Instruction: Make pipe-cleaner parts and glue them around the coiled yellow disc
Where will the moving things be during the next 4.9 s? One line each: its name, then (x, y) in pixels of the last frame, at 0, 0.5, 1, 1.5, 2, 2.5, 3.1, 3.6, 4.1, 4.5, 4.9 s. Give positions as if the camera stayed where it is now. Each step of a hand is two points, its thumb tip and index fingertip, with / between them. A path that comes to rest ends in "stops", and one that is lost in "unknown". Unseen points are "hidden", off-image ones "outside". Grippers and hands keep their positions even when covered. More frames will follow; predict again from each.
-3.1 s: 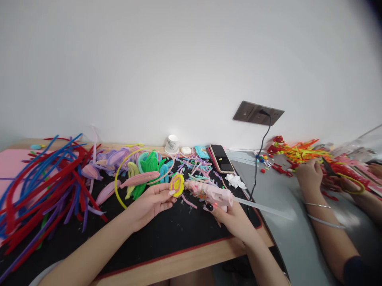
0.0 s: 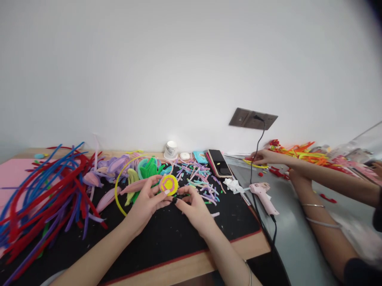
coiled yellow disc with pink ring: (169, 185) (172, 187) (173, 191) (174, 192) (174, 193) (173, 195) (168, 191) (166, 188) (171, 196) (167, 191) (166, 189)
left hand: (172, 190)/(164, 179) (172, 191)/(166, 179) (167, 190)/(165, 183) (168, 190)/(168, 184) (171, 191)/(168, 184) (170, 192)/(168, 187) (164, 188)/(162, 183) (163, 186)/(159, 181) (168, 191)/(165, 187) (165, 187)/(162, 183) (163, 186)/(160, 181)
right hand: (177, 200)/(179, 193) (174, 195)/(176, 193) (176, 199)/(180, 199) (176, 199)/(181, 199) (177, 201)/(180, 200) (176, 202)/(178, 201) (196, 186)/(194, 183) (202, 185)/(197, 185) (201, 176)/(196, 174) (202, 176)/(198, 173) (191, 203)/(188, 204)

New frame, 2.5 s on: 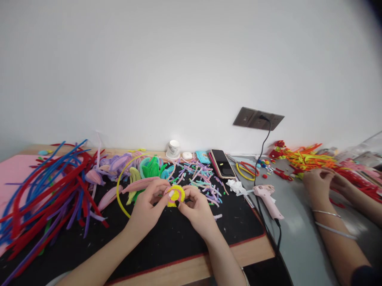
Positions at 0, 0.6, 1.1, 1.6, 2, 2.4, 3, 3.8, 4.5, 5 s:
coiled yellow disc with pink ring: (175, 195) (170, 191) (168, 188) (173, 196) (170, 191) (168, 189) (176, 198) (177, 202) stops
short pale pink pipe-cleaner piece: (190, 207) (190, 207) (190, 207) (190, 207) (190, 207) (188, 201) (185, 182) (182, 189) stops
left hand: (172, 192)/(171, 187) (167, 188)/(164, 183) (165, 186)/(161, 180) (170, 191)/(167, 187) (168, 187)/(164, 182) (165, 186)/(162, 181) (173, 194)/(172, 191) (175, 197)/(175, 194) stops
right hand: (179, 203)/(180, 202) (199, 187)/(197, 183) (204, 185)/(199, 186) (204, 176)/(199, 174) (205, 176)/(201, 173) (194, 204)/(191, 204) (196, 188)/(187, 184) (193, 192)/(183, 191) stops

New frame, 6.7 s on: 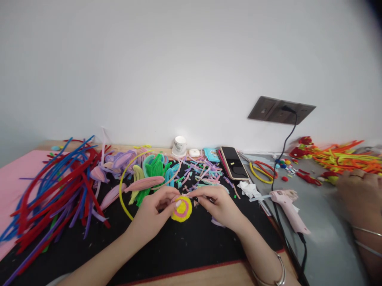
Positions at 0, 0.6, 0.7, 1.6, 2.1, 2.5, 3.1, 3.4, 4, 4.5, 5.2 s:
coiled yellow disc with pink ring: (181, 209) (182, 210) (183, 210) (181, 208) (180, 203) (179, 203) stops
left hand: (178, 203)/(179, 198) (180, 203)/(180, 197) (180, 203)/(180, 199) (181, 202)/(178, 201) (177, 197)/(174, 195) (176, 197)/(173, 193) (175, 197)/(181, 192) (174, 196)/(183, 193) (173, 194)/(181, 188) (174, 194)/(180, 188) (178, 195)/(180, 189)
right hand: (199, 197)/(187, 198) (198, 198)/(187, 199) (198, 198)/(187, 199) (199, 197)/(192, 192) (201, 192)/(194, 192) (201, 193)/(193, 192) (201, 194)/(193, 193) (200, 195)/(192, 194) (197, 196)/(188, 196) (195, 197)/(188, 197) (193, 197)/(188, 199)

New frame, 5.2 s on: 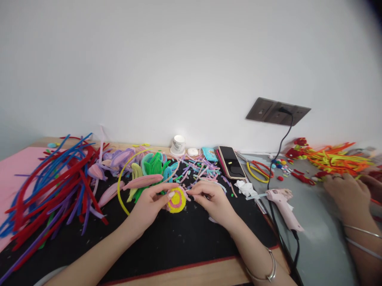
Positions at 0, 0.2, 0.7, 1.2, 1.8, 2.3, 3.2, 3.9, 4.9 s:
left hand: (176, 192)/(179, 186) (176, 192)/(179, 187) (177, 193)/(179, 187) (177, 196)/(180, 190) (177, 195)/(179, 188) (178, 192)/(171, 189) (178, 194)/(171, 193) stops
right hand: (191, 195)/(187, 196) (191, 196)/(187, 197) (190, 199)/(188, 198) (188, 205)/(192, 200) (186, 203)/(190, 195) (185, 202)/(186, 192) (185, 203)/(184, 191) (185, 204)/(182, 190) (188, 200)/(182, 191)

